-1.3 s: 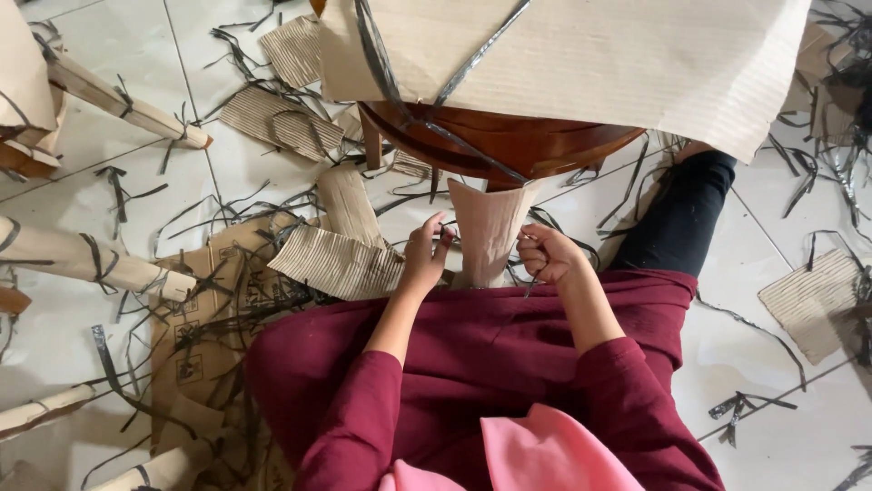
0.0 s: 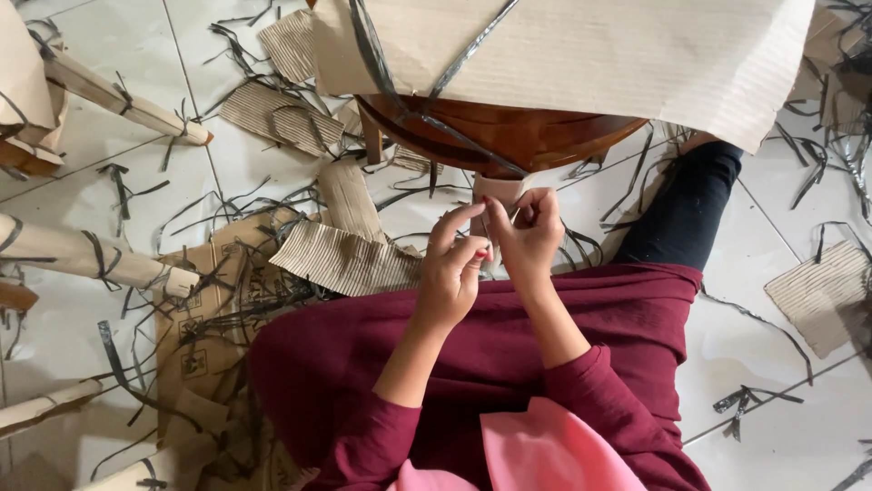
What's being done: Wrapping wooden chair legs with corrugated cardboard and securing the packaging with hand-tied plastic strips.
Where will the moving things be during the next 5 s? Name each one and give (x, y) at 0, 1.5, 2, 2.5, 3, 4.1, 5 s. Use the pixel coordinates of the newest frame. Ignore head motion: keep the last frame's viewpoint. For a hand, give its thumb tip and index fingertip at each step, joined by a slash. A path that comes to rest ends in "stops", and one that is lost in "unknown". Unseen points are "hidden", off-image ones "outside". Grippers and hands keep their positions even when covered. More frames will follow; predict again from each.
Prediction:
cardboard leg wrap: (496, 218) (513, 231) stops
black plastic strip: (501, 229) (513, 241) (521, 240) (515, 228) (509, 222) (500, 203) (524, 202)
left hand: (486, 241)/(489, 261) (512, 208)/(512, 213) (516, 235)/(519, 239) (506, 237)/(509, 245) (494, 220)/(489, 225) (483, 210)/(472, 203) (519, 214)/(513, 211)
right hand: (492, 199)/(521, 208) (518, 258)/(515, 257) (520, 232)/(514, 209) (517, 223)/(528, 204) (527, 225)/(525, 230) (527, 196)/(516, 201) (533, 198)/(524, 206)

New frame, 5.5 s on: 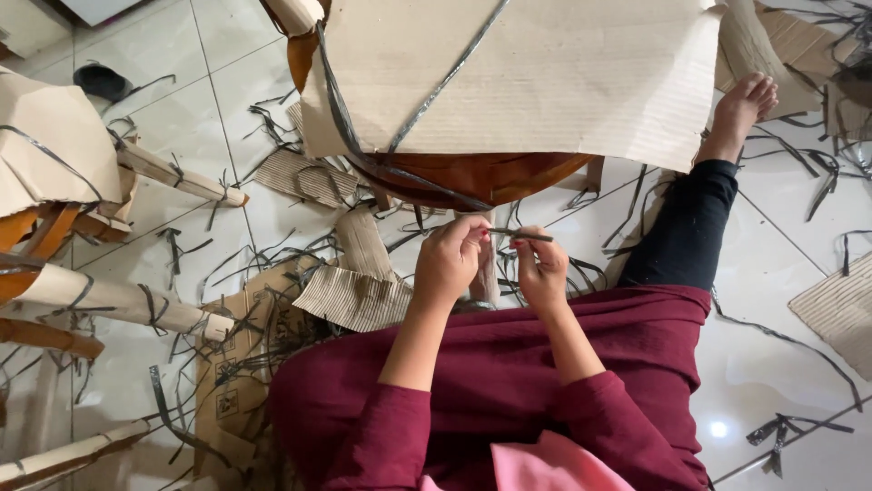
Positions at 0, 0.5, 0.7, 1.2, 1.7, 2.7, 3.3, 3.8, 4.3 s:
black plastic strip: (501, 232) (494, 236) (493, 232) (489, 228) (486, 221) (475, 236) (471, 231) (478, 232) (449, 239)
left hand: (485, 226)/(490, 228) (488, 246)/(496, 238) (495, 241)/(496, 235) (488, 228)/(482, 225) (485, 228)/(481, 221) (468, 240)/(442, 224) (468, 235)/(475, 231) (454, 237)/(448, 236) (440, 277)/(414, 247)
right hand: (518, 234)/(510, 244) (499, 231)/(491, 236) (508, 228)/(499, 229) (511, 238)/(498, 237) (501, 239)/(484, 237) (493, 240)/(483, 237) (485, 237)/(481, 237) (502, 240)/(501, 235) (500, 285)/(515, 260)

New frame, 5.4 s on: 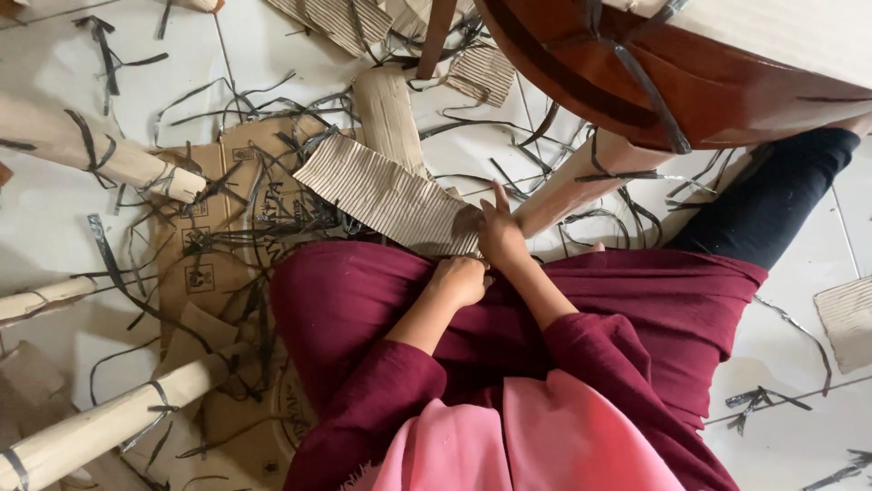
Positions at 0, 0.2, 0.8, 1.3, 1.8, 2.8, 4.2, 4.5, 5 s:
black plastic strip: hidden hidden hidden hidden hidden (399, 197) (547, 234) (519, 251) (470, 254)
ribbed corrugated cardboard piece: (386, 196) (386, 196) (386, 196) (386, 196) (425, 181) (404, 177) (404, 161) stops
left hand: (481, 279)/(478, 277) (485, 279)/(482, 277) (489, 285)/(476, 277) (476, 309)/(465, 297) (490, 303)/(480, 297) (501, 298)/(492, 286) (467, 250)/(480, 236) (481, 264)/(492, 223) (474, 268)/(472, 213)
right hand: (484, 223)/(483, 201) (484, 220)/(488, 199) (460, 239)/(448, 215) (394, 248)/(373, 237) (410, 220)/(411, 184) (413, 185)/(412, 182) (610, 241)/(601, 235) (559, 237)/(556, 236) (478, 243)/(475, 240)

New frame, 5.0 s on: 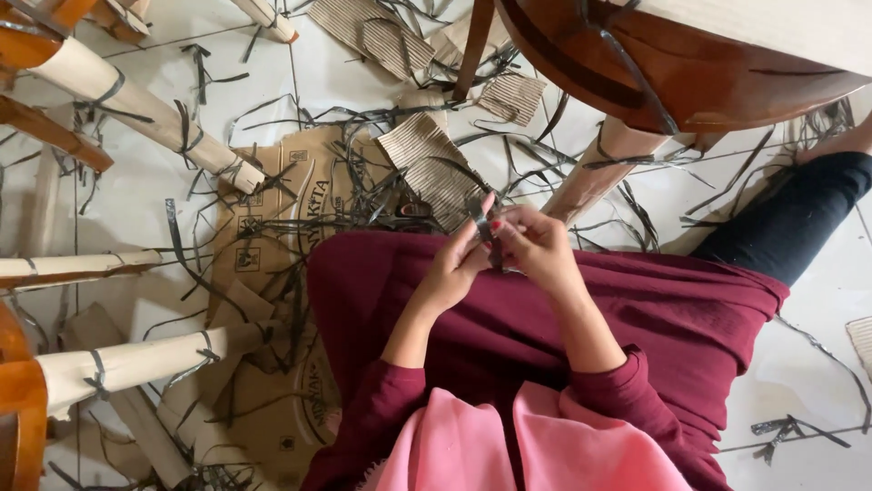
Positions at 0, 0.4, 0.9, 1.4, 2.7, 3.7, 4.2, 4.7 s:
black plastic strip: (488, 232) (508, 223) (533, 241) (594, 240) (601, 173) (597, 216) (607, 218) (612, 215)
left hand: (491, 244)/(491, 194) (468, 225)/(457, 190) (491, 225)/(497, 252) (547, 221)/(547, 248) (560, 147)/(559, 135) (599, 208)/(588, 206) (599, 212)/(621, 203) (599, 196)/(603, 186)
right hand: (495, 222)/(493, 221) (534, 189)/(525, 200) (568, 232)/(554, 247) (646, 262)/(640, 253) (624, 186)/(614, 182) (606, 235)/(598, 239) (605, 238)/(599, 234) (619, 235)/(615, 232)

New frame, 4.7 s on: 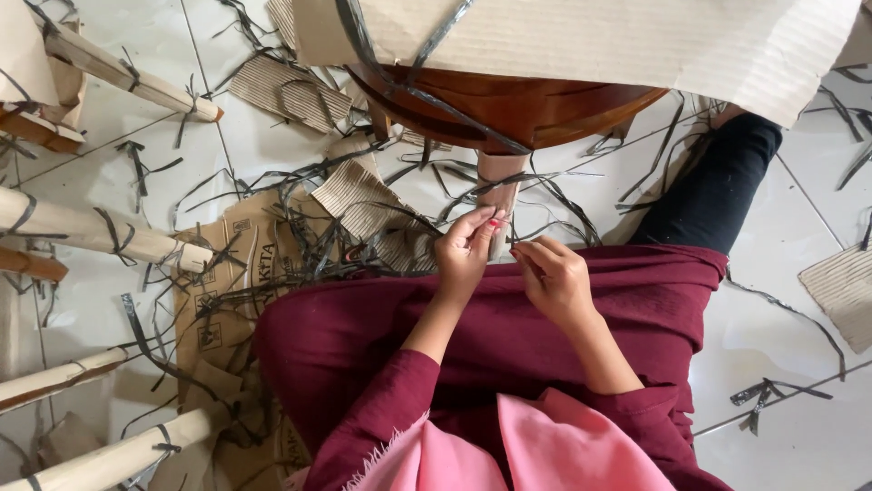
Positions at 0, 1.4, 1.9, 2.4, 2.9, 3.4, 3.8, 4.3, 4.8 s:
black plastic strip: (510, 235) (502, 231) (495, 227) (492, 227) (492, 233) (481, 231) (478, 220) (478, 217) (477, 234)
left hand: (496, 219)/(498, 208) (497, 221)/(497, 221) (494, 220)/(496, 216) (478, 211)/(473, 213) (480, 238)/(493, 239) (466, 214)/(467, 226) (448, 201)/(452, 212) (442, 209)/(454, 220) (478, 230)/(479, 225)
right hand: (518, 254)/(512, 252) (515, 234)/(508, 241) (509, 227)/(499, 231) (505, 233)/(502, 235) (499, 235)/(497, 236) (483, 235)/(487, 241) (500, 235)/(492, 243) (493, 232)/(496, 236) (481, 248)/(483, 253)

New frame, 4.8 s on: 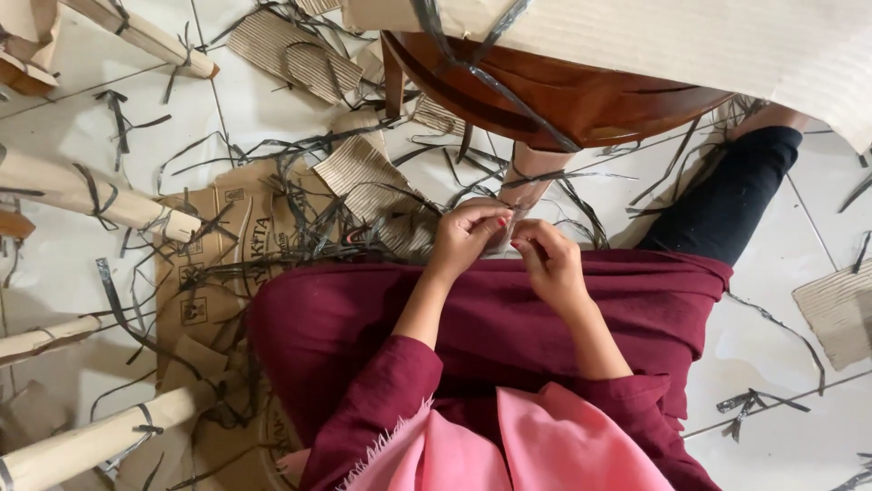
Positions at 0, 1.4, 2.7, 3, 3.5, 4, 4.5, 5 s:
black plastic strip: (510, 222) (489, 187) (494, 200) (493, 195) (495, 206) (487, 225) stops
left hand: (510, 219)/(511, 213) (488, 193)/(474, 169) (498, 209)/(482, 189) (494, 198)/(483, 193) (472, 212)/(465, 196) (436, 288)/(432, 295) (419, 286)/(403, 271) (411, 282)/(413, 281)
right hand: (514, 238)/(516, 244) (518, 209)/(500, 207) (512, 211)/(504, 210) (512, 207)/(504, 208) (508, 237)/(523, 224) (435, 278)/(429, 273) (408, 249)/(399, 244) (324, 252)/(331, 245)

